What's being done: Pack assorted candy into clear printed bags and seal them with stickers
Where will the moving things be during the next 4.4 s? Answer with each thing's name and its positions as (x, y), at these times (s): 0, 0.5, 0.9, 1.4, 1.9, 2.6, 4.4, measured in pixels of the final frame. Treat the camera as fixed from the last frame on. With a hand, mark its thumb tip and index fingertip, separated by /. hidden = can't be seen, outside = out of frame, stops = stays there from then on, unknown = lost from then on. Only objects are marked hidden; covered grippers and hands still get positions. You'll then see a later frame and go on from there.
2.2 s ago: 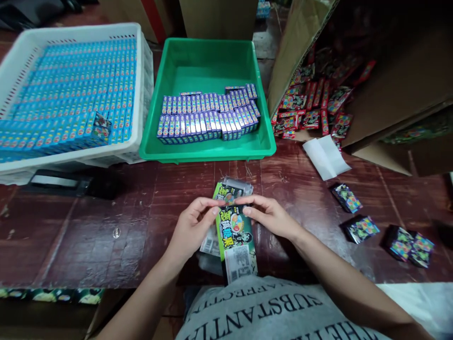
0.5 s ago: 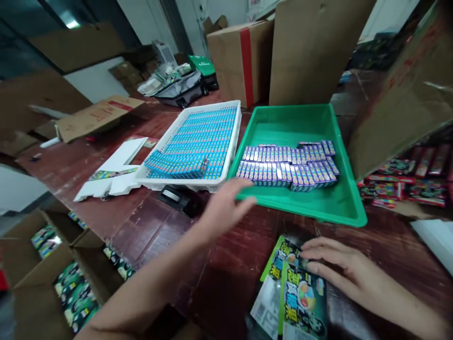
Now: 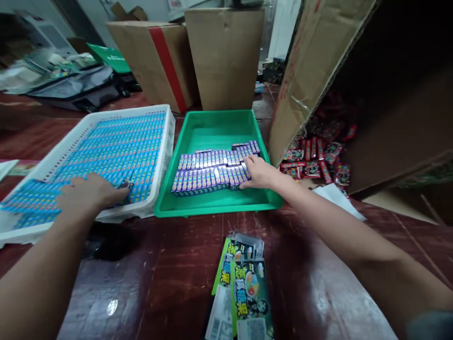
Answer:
stack of blue candy boxes: (110, 195) (107, 199) (105, 202) (110, 200) (167, 221) (271, 271) (342, 270)
stack of purple candy boxes: (239, 175) (232, 177) (236, 178) (239, 179) (244, 178) (248, 178) (357, 255)
right hand: (240, 186)/(243, 160) (225, 185)/(243, 166) (228, 188)/(246, 163) (231, 188)/(242, 173) (235, 191)/(250, 176) (241, 196)/(253, 172) (363, 262)/(343, 240)

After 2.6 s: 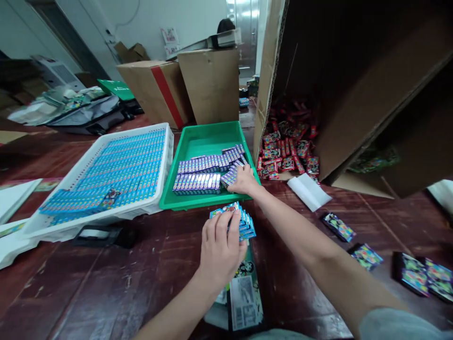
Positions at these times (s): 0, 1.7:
stack of blue candy boxes: (237, 221) (299, 230)
stack of purple candy boxes: (232, 174) (317, 222)
left hand: (239, 235)/(241, 211) (288, 226)/(271, 209)
right hand: (229, 189)/(237, 169) (318, 225)/(310, 215)

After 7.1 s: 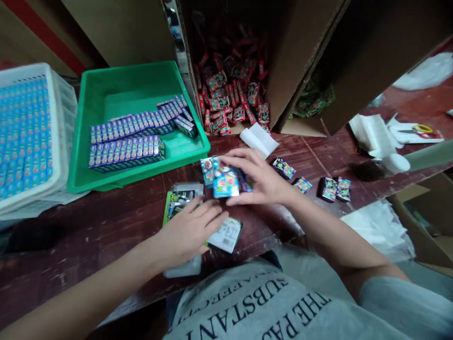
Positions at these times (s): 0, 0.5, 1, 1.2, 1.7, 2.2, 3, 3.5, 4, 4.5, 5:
green printed candy bag: (219, 231) (231, 229) (236, 224) (237, 227) (235, 224) (238, 225) (243, 225) (244, 221) (249, 227) stops
single blue candy box: (226, 183) (260, 220) (265, 213) (267, 214) (268, 217) (265, 216) (266, 217) hidden hidden hidden hidden
single purple candy box: (243, 180) (274, 219) (281, 216) (282, 216) (284, 219) (281, 220) (277, 217) (274, 208) (277, 222) hidden hidden
left hand: (209, 242)/(229, 219) (234, 245)/(234, 212) (240, 239)/(237, 206) (241, 244)/(238, 209) (246, 239)/(238, 205) (249, 242)/(238, 206) (255, 240)/(246, 207) (258, 233)/(248, 204) (262, 238)/(253, 206) (252, 179)/(252, 157) (223, 121)/(226, 118)
right hand: (232, 213)/(219, 165) (266, 237)/(251, 207) (269, 231)/(261, 202) (273, 234)/(263, 203) (271, 239)/(266, 205) (272, 235)/(265, 209) (286, 230)/(272, 203) (280, 220)/(272, 195) (281, 235)/(269, 207) (294, 165)/(298, 146) (286, 110)/(289, 102)

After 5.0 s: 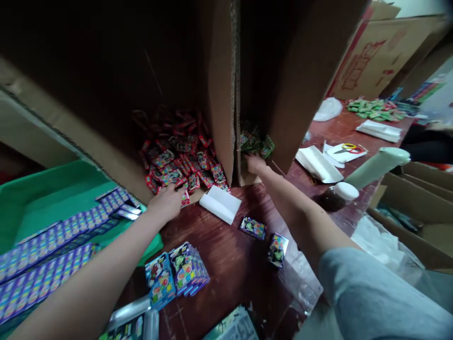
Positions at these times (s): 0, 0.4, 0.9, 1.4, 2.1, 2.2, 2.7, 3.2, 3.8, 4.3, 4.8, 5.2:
green printed candy bag: (230, 329) (230, 329) (230, 329) (230, 329) (230, 329) (230, 329) (230, 329) outside outside outside (241, 329) outside
red candy packet: (183, 196) (187, 196) (279, 278) (285, 296) (277, 280) (281, 285) (286, 318) (284, 329) (281, 325) (270, 317) hidden hidden
green candy packet: hidden (269, 207) (298, 293) (301, 296) (310, 282) (306, 283) (304, 306) (303, 322) (299, 317) (283, 315) (260, 306) hidden
left hand: (181, 200)/(186, 193) (191, 205)/(184, 188) (289, 284)/(271, 268) (292, 318)/(281, 262) (302, 318)/(278, 279) (305, 313)/(279, 279) outside/(278, 275) outside/(247, 306) outside/(251, 303) outside/(253, 297) (270, 339)/(236, 292) outside/(218, 330)
right hand: (244, 166)/(244, 158) (267, 199)/(269, 196) (302, 327)/(294, 265) (310, 320)/(288, 270) (320, 306)/(293, 262) (316, 303)/(291, 261) (305, 336)/(279, 278) outside/(273, 308) outside/(273, 308) outside/(270, 292) outside/(254, 290) (256, 336)/(241, 319)

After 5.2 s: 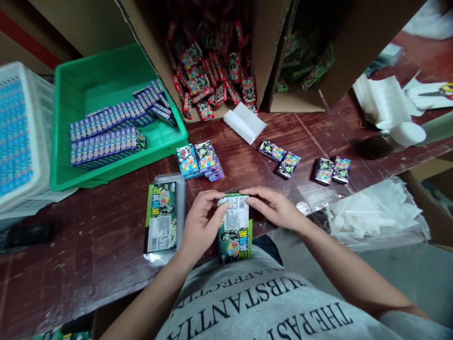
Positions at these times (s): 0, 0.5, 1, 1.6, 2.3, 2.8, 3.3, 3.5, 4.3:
green printed candy bag: (234, 228) (223, 236) (222, 236) (229, 229) (233, 226) (233, 226) (236, 225) (234, 228) (233, 238)
white sticker sheet: (245, 123) (245, 123) (245, 123) (238, 118) (256, 189) (265, 195) (261, 186) (260, 181) (268, 179)
left hand: (225, 207)/(221, 194) (213, 203)/(212, 197) (218, 202)/(219, 204) (224, 196)/(224, 196) (245, 167)/(243, 166) (255, 170)/(250, 177) (234, 188)/(236, 172) (226, 195)/(231, 176) (226, 206)/(229, 182)
right hand: (248, 204)/(239, 194) (241, 203)/(238, 191) (234, 201)/(234, 201) (232, 135)/(233, 124) (264, 171)/(255, 157) (259, 157)/(257, 134) (269, 175)/(276, 142) (264, 179)/(273, 146) (235, 206)/(228, 173)

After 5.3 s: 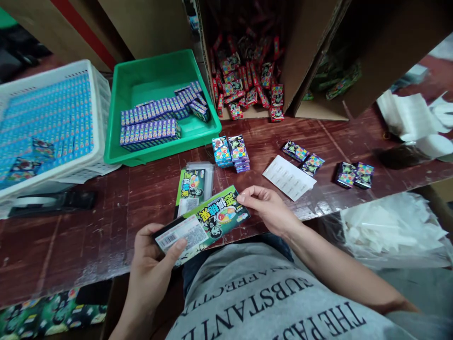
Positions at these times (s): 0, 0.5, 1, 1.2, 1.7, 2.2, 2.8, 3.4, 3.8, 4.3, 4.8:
green printed candy bag: (202, 226) (169, 224) (127, 222) stops
green printed candy bag: (190, 191) (190, 191) (190, 191) (190, 191) (190, 191) (190, 191) (190, 191) (180, 212) (165, 222) (190, 213) (214, 230)
white sticker sheet: (289, 178) (289, 178) (277, 197) (279, 195) (278, 198) (285, 183) (286, 183) (284, 187) stops
right hand: (239, 198)/(245, 200) (255, 184)/(260, 167) (299, 193)/(295, 181) (305, 192)/(302, 175) (301, 181)/(297, 182) (300, 173)/(298, 177) (303, 181)/(300, 178) (180, 191)/(172, 181) (151, 223)/(158, 222) (185, 205)/(189, 196) (215, 203)/(213, 179)

